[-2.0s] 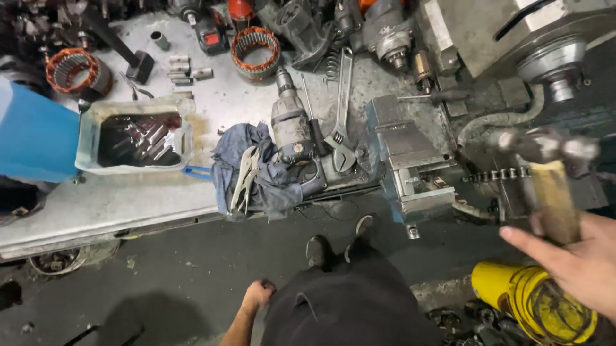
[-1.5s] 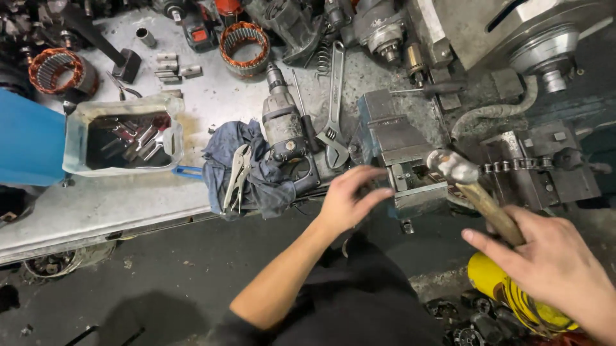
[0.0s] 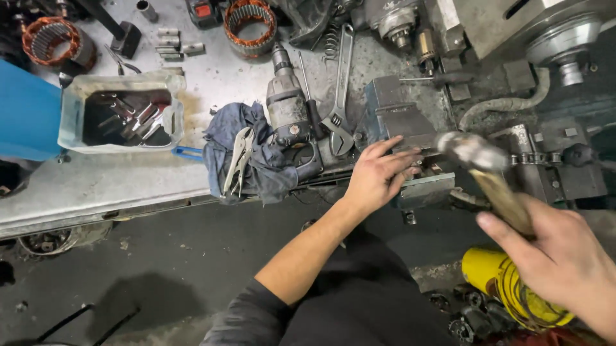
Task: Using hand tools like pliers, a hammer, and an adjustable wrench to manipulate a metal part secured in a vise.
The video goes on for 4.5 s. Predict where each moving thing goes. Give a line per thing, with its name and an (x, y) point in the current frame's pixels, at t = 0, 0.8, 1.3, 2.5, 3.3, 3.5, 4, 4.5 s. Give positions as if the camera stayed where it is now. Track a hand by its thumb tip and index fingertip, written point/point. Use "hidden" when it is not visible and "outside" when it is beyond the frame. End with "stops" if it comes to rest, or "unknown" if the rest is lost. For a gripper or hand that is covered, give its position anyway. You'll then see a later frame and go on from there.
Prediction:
ball-peen hammer with wooden handle: (500, 194) (530, 183) (449, 126) (438, 125) stops
silver locking pliers: (239, 160) (239, 160) (239, 160) (240, 157) (218, 147) (323, 180) (449, 229) (441, 206)
left hand: (413, 172)/(415, 159) (339, 216)/(338, 211) (315, 254)/(322, 249) (253, 170)/(235, 169) (236, 164)/(225, 163) (334, 211)/(327, 195) (448, 223)/(454, 226) (444, 187)/(443, 193)
right hand: (476, 221)/(496, 219) (517, 215)/(522, 226) (449, 144)/(458, 138) (495, 207)/(501, 207) (372, 232)/(377, 203) (343, 214)/(358, 164) (501, 234)/(415, 237) (460, 231)/(419, 224)

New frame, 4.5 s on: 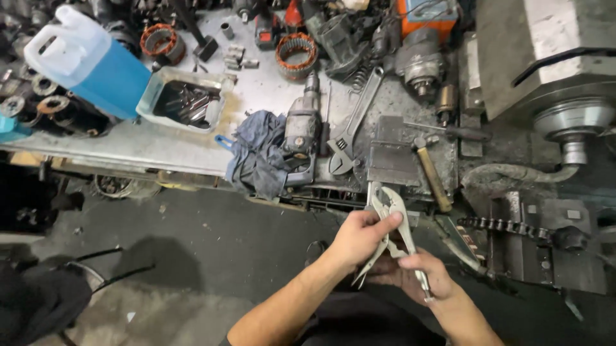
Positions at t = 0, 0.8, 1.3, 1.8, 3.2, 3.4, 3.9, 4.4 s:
silver locking pliers: (395, 235) (383, 236) (383, 237) (380, 236) (378, 233) (367, 227) (354, 216) (357, 215)
left hand: (397, 216)/(401, 225) (386, 212)/(386, 228) (388, 212)/(386, 228) (386, 212)/(385, 225) (394, 256)/(387, 262) (375, 252)/(368, 258) (349, 242)/(343, 243) (343, 228)/(334, 209)
right hand: (405, 264)/(374, 249) (380, 253)/(362, 250) (379, 250)/(361, 248) (366, 263)/(345, 260) (337, 270)/(344, 266) (323, 255)/(330, 251) (302, 219)/(314, 222) (319, 238)/(321, 231)

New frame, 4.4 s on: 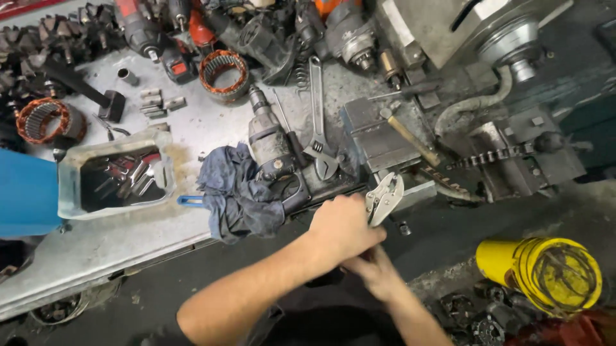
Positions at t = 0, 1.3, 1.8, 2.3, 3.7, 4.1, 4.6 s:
silver locking pliers: (376, 211) (362, 202) (355, 188) (355, 183) (363, 167) (370, 158) (380, 143)
left hand: (379, 235)/(356, 218) (347, 219)/(344, 201) (337, 192)/(338, 180) (334, 182)/(335, 174) (311, 123)/(314, 140) (333, 94)/(333, 113) (370, 68)/(363, 89)
right hand: (353, 253)/(348, 243) (371, 217)/(368, 184) (360, 200)/(369, 171) (396, 139)/(378, 140) (342, 174)/(346, 179) (346, 149)/(348, 158) (361, 128)/(361, 136)

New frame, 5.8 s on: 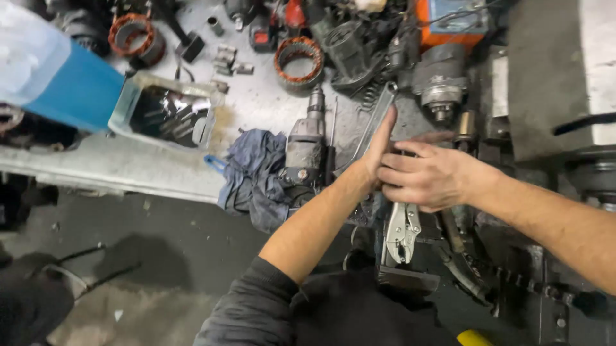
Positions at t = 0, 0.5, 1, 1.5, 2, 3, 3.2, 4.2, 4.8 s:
silver locking pliers: (403, 211) (403, 218) (408, 232) (415, 239) (422, 249) (414, 254) (414, 258) (417, 261) (409, 271)
left hand: (392, 105)/(451, 137) (425, 228)/(378, 185) (431, 233)/(394, 183) (443, 251)/(426, 191) (444, 267)/(466, 221) (467, 296)/(475, 238) (477, 285)/(483, 242) (463, 321)/(490, 312) (415, 344)/outside
right hand: (418, 197)/(387, 189) (401, 194)/(399, 187) (425, 201)/(418, 189) (444, 206)/(443, 200) (462, 238)/(467, 230) (472, 282)/(456, 261) (477, 289)/(463, 288) (471, 332)/(488, 338) (401, 335)/outside

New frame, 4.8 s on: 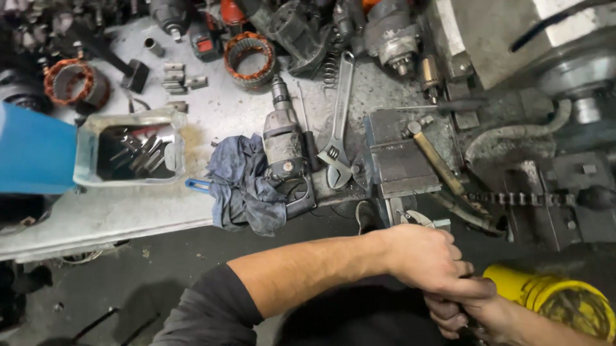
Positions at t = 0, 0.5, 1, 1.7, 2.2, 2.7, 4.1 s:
silver locking pliers: (424, 224) (423, 230) (434, 257) (422, 242) (412, 246) (385, 245) (249, 146)
left hand: (452, 289)/(488, 290) (421, 300)/(458, 315) (401, 291)/(416, 270) (464, 249)/(445, 259) (458, 257)/(440, 260) (415, 274)/(389, 264) (259, 148)/(242, 151)
right hand: (435, 288)/(453, 304) (403, 290)/(410, 311) (422, 283)/(416, 288) (413, 297)/(418, 293) (393, 307)/(401, 297) (342, 245)/(348, 245) (478, 227)/(468, 227)

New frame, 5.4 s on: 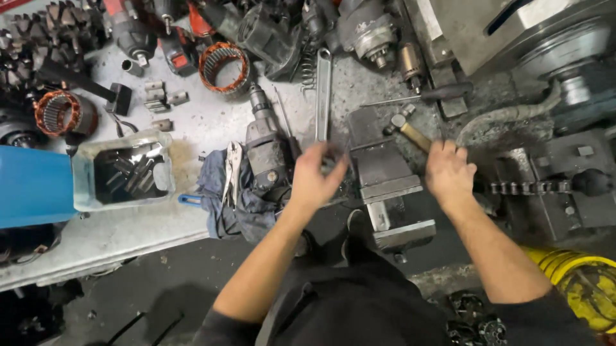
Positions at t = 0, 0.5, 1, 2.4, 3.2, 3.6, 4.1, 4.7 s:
ball-peen hammer with wooden handle: (423, 142) (460, 178) (430, 282) (473, 294) (521, 198) (432, 149) (424, 160) hidden
large adjustable wrench: (322, 117) (322, 117) (322, 117) (322, 117) (322, 117) (324, 112) (311, 97) (326, 286)
left hand: (341, 164)/(333, 151) (288, 273)/(286, 269) (274, 284)/(273, 277) (292, 281)/(292, 276) (309, 144)/(304, 141) (333, 125)/(313, 114) (322, 101)/(305, 96) outside/(331, 316)
right hand: (435, 171)/(435, 154) (459, 203)/(475, 201) (417, 300)/(441, 329) (440, 297)/(467, 324) (495, 222)/(522, 239) (441, 169)/(457, 157) (496, 209)/(522, 193) (344, 287)/(349, 259)

